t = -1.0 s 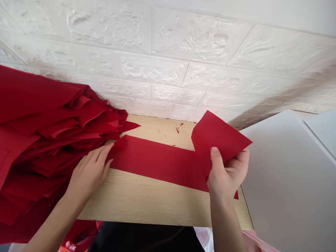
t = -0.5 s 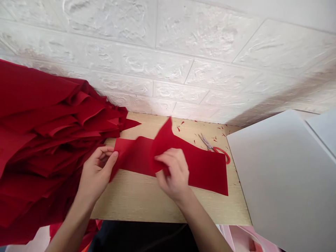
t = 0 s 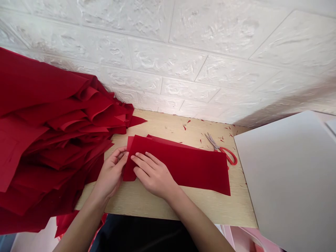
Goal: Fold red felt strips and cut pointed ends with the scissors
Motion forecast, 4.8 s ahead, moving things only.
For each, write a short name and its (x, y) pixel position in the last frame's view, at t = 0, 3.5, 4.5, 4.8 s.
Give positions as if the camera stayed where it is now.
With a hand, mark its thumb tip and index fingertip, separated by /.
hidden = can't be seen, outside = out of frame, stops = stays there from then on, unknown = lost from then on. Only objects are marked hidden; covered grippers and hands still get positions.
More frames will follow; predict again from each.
red felt strip: (177, 165) (164, 166) stops
left hand: (134, 152)/(130, 148) (118, 152)/(112, 151) (170, 178)/(173, 158) (170, 176)/(172, 157)

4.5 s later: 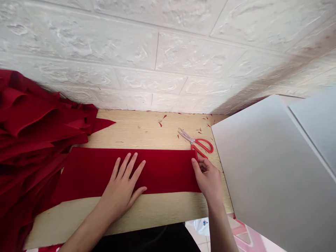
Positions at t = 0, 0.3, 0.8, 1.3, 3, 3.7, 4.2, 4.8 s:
left hand: (144, 183)/(145, 161) (143, 181)/(144, 160) (144, 181)/(143, 161) (141, 181)/(141, 163) (134, 185)/(137, 166) (121, 176)/(120, 156) (118, 174)/(109, 152) (106, 168)/(87, 149)
right hand: (192, 158)/(192, 162) (193, 158)/(191, 163) (189, 158)/(191, 166) (189, 158)/(192, 170) (191, 156)/(189, 166) (191, 156)/(187, 163) unknown

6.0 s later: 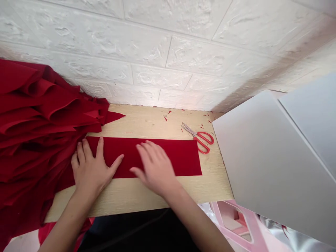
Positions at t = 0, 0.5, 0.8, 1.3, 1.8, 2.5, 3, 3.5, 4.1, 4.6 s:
red felt strip: (141, 157) (143, 157) (144, 157) (145, 158) (147, 157) (150, 158) (148, 156) (148, 157) (149, 157) (156, 155)
left hand: (119, 153)/(100, 138) (120, 153)/(101, 137) (120, 153)/(99, 138) (121, 153)/(97, 138) (119, 152)/(97, 135) (126, 152)/(120, 138) (168, 146)/(167, 143) (169, 147)/(168, 147) (181, 146)/(175, 141) (188, 141)/(185, 144)
right hand: (135, 165)/(141, 147) (165, 151)/(169, 135) (178, 152)/(184, 137) (181, 152)/(191, 136) (186, 153)/(195, 138) (192, 156)/(203, 142) (194, 156)/(204, 143) (200, 144)/(199, 142) (198, 146)/(198, 143) (204, 144)/(201, 143)

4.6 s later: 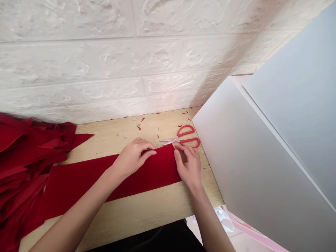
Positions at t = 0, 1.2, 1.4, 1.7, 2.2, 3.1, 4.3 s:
left hand: (156, 151)/(154, 154) (172, 144)/(169, 148) (172, 143)/(169, 148) (170, 143)/(168, 149) (170, 141)/(168, 145) (170, 143)/(169, 141) (85, 176)/(82, 158)
right hand: (176, 150)/(175, 148) (175, 151)/(173, 158) (175, 151)/(173, 158) (175, 151)/(174, 158) (175, 155)/(175, 160) (184, 167)/(183, 173) (157, 158)/(164, 140)

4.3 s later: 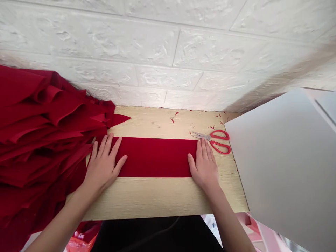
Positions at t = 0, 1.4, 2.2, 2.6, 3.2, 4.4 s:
left hand: (125, 155)/(121, 138) (121, 157)/(112, 134) (115, 157)/(105, 137) (113, 157)/(105, 138) (115, 157)/(104, 138) (110, 165)/(122, 161)
right hand: (190, 154)/(199, 138) (160, 156)/(167, 136) (191, 156)/(198, 139) stops

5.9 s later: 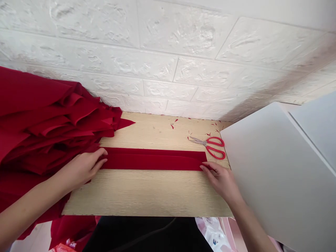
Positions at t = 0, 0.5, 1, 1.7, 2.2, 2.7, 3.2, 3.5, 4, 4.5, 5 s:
left hand: (105, 159)/(105, 160) (106, 151)/(107, 155) (107, 152)/(101, 148) (105, 150)/(105, 149) (105, 150)/(102, 150) (105, 148)/(101, 151) (106, 149)/(102, 151) (107, 148)/(101, 151) (109, 147)/(101, 151) (109, 149)/(101, 151) (105, 150)/(98, 152)
right hand: (202, 165)/(199, 166) (200, 157)/(200, 158) (201, 156)/(200, 157) (201, 155)/(202, 160) (201, 154)/(203, 159) (201, 153)/(203, 158) (202, 154)/(202, 157) (202, 154)/(203, 157) (206, 155)/(205, 158) (207, 157)/(206, 161) (206, 158)/(207, 161)

